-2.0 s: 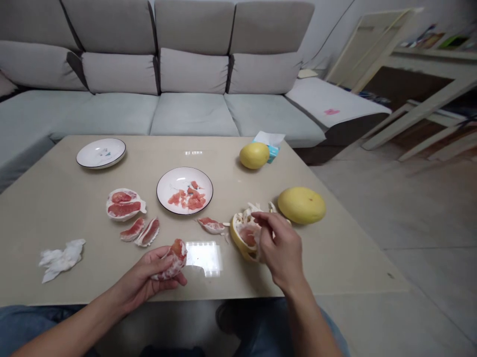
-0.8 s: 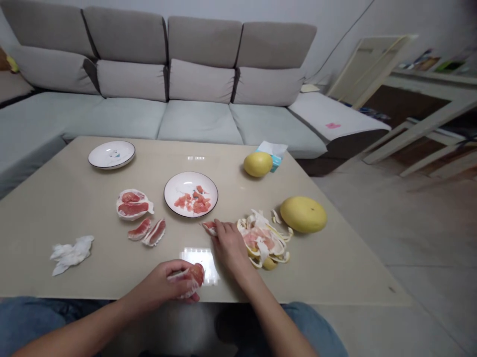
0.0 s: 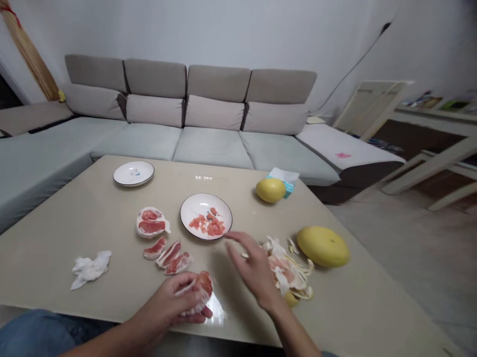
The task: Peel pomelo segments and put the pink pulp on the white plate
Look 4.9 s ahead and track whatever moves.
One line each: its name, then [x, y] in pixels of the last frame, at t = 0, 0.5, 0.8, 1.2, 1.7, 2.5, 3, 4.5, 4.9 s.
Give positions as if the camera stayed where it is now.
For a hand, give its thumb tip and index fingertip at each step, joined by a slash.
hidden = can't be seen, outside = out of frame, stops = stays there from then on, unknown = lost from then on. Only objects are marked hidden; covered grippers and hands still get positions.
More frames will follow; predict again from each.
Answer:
partly peeled pink pomelo segment: [198, 292] [190, 282] [193, 285] [198, 293] [198, 296] [197, 292] [195, 289] [201, 291] [199, 291]
left hand: [207, 292]/[209, 289] [202, 287]/[201, 275] [206, 290]/[206, 280] [202, 297]/[207, 290] [204, 302]/[206, 293] [208, 297]/[207, 288] [209, 294]/[206, 286] [201, 287]/[200, 276] [199, 277]/[210, 284]
right hand: [227, 251]/[220, 242] [208, 281]/[203, 283] [211, 284]/[208, 289] [217, 286]/[216, 289] [222, 287]/[217, 286] [218, 285]/[213, 287] [215, 284]/[208, 283] [220, 286]/[215, 291] [209, 312]/[203, 317]

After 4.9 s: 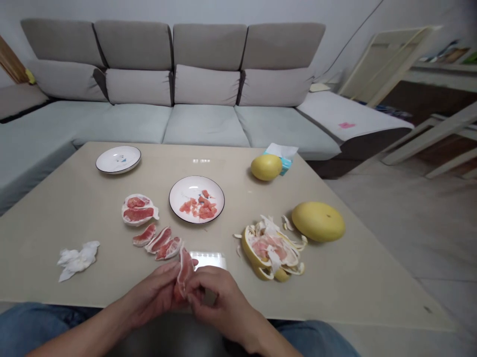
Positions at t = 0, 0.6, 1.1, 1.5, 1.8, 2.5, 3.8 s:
partly peeled pink pomelo segment: [183, 276] [182, 277] [182, 270] [183, 274] [183, 280] [179, 281] [174, 265]
left hand: [183, 262]/[196, 267] [185, 268]/[192, 272] [182, 261]/[188, 259] [186, 268]/[191, 270] [187, 271]/[192, 272] [182, 269]/[184, 278] [181, 260]/[178, 259]
right hand: [193, 296]/[185, 302] [198, 279]/[190, 281] [190, 289]/[184, 291] [196, 291]/[191, 296] [202, 280]/[200, 289] [210, 271]/[203, 277] [187, 313]/[179, 320]

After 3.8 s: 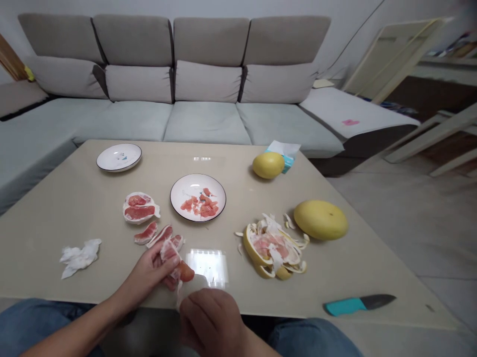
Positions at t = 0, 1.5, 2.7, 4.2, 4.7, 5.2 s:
partly peeled pink pomelo segment: [175, 263] [170, 248] [174, 256] [173, 262] [173, 262] [169, 259]
left hand: [183, 258]/[179, 257] [171, 250]/[171, 236] [178, 259]/[178, 242] [182, 268]/[178, 238] [183, 268]/[174, 233] [178, 260]/[168, 230]
right hand: [189, 311]/[181, 318] [263, 226]/[257, 221] [285, 219]/[290, 208] [190, 273]/[192, 271] [193, 272]/[193, 272] [197, 266]/[195, 263]

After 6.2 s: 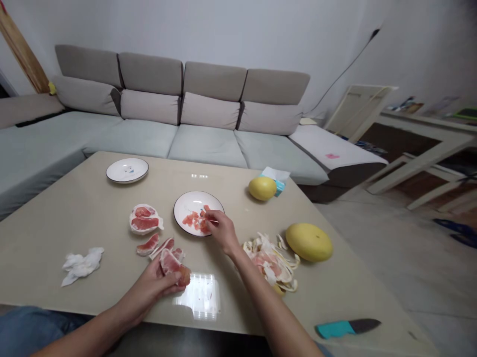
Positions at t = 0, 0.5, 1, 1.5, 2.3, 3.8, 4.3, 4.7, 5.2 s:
partly peeled pink pomelo segment: [174, 268] [182, 275] [185, 285] [186, 285] [181, 274] [184, 275] [183, 276] [183, 277] [188, 287]
left hand: [182, 268]/[171, 243] [187, 275]/[183, 250] [192, 287]/[193, 287] [194, 291]/[194, 290] [188, 273]/[182, 250] [191, 278]/[186, 267] [194, 285]/[190, 278] [192, 279]/[188, 275] [199, 292]/[196, 292]
right hand: [208, 220]/[205, 217] [197, 284]/[196, 273] [202, 289]/[195, 288] [207, 290]/[200, 293] [257, 254]/[250, 248] [200, 286]/[198, 274] [198, 286]/[194, 288] [200, 282]/[197, 282] [214, 266]/[211, 265]

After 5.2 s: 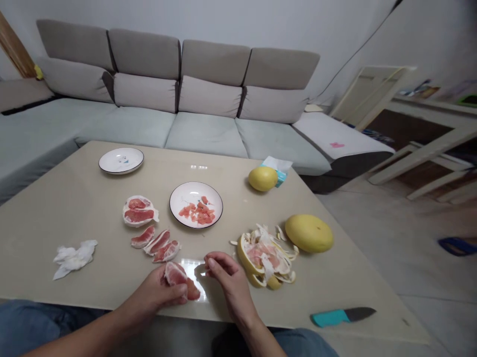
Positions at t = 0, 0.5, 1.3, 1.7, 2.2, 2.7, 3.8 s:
partly peeled pink pomelo segment: [180, 281] [181, 288] [169, 268] [169, 263] [177, 268] [170, 272] [170, 275]
left hand: [191, 286]/[189, 286] [193, 296]/[189, 294] [178, 267]/[178, 264] [178, 264]/[175, 245] [183, 270]/[185, 263] [179, 275]/[178, 266] [179, 277]/[179, 271]
right hand: [208, 260]/[206, 258] [213, 222]/[210, 218] [255, 256]/[258, 243] [185, 275]/[187, 259] [190, 282]/[190, 274] [187, 285]/[183, 276] [191, 277]/[188, 271]

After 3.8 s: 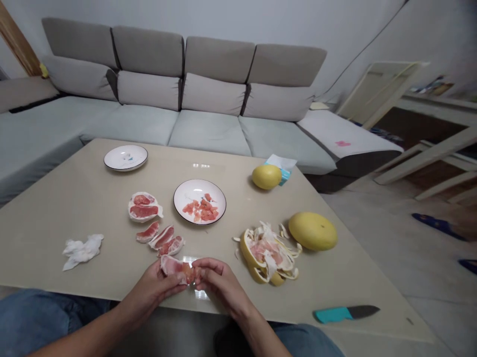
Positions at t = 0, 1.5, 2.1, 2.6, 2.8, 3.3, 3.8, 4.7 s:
small piece of pink pulp: [196, 275] [205, 220] hidden hidden hidden hidden hidden hidden
left hand: [185, 271]/[184, 265] [188, 283]/[184, 276] [193, 282]/[185, 275] [194, 280]/[186, 271] [193, 282]/[187, 272] [185, 270]/[185, 265] [181, 265]/[180, 256] [182, 270]/[187, 259]
right hand: [197, 270]/[192, 266] [205, 221]/[200, 216] [197, 275]/[194, 263] [192, 282]/[190, 272] [193, 282]/[190, 277] [192, 282]/[189, 274] [196, 281]/[190, 274] [198, 285]/[197, 287]

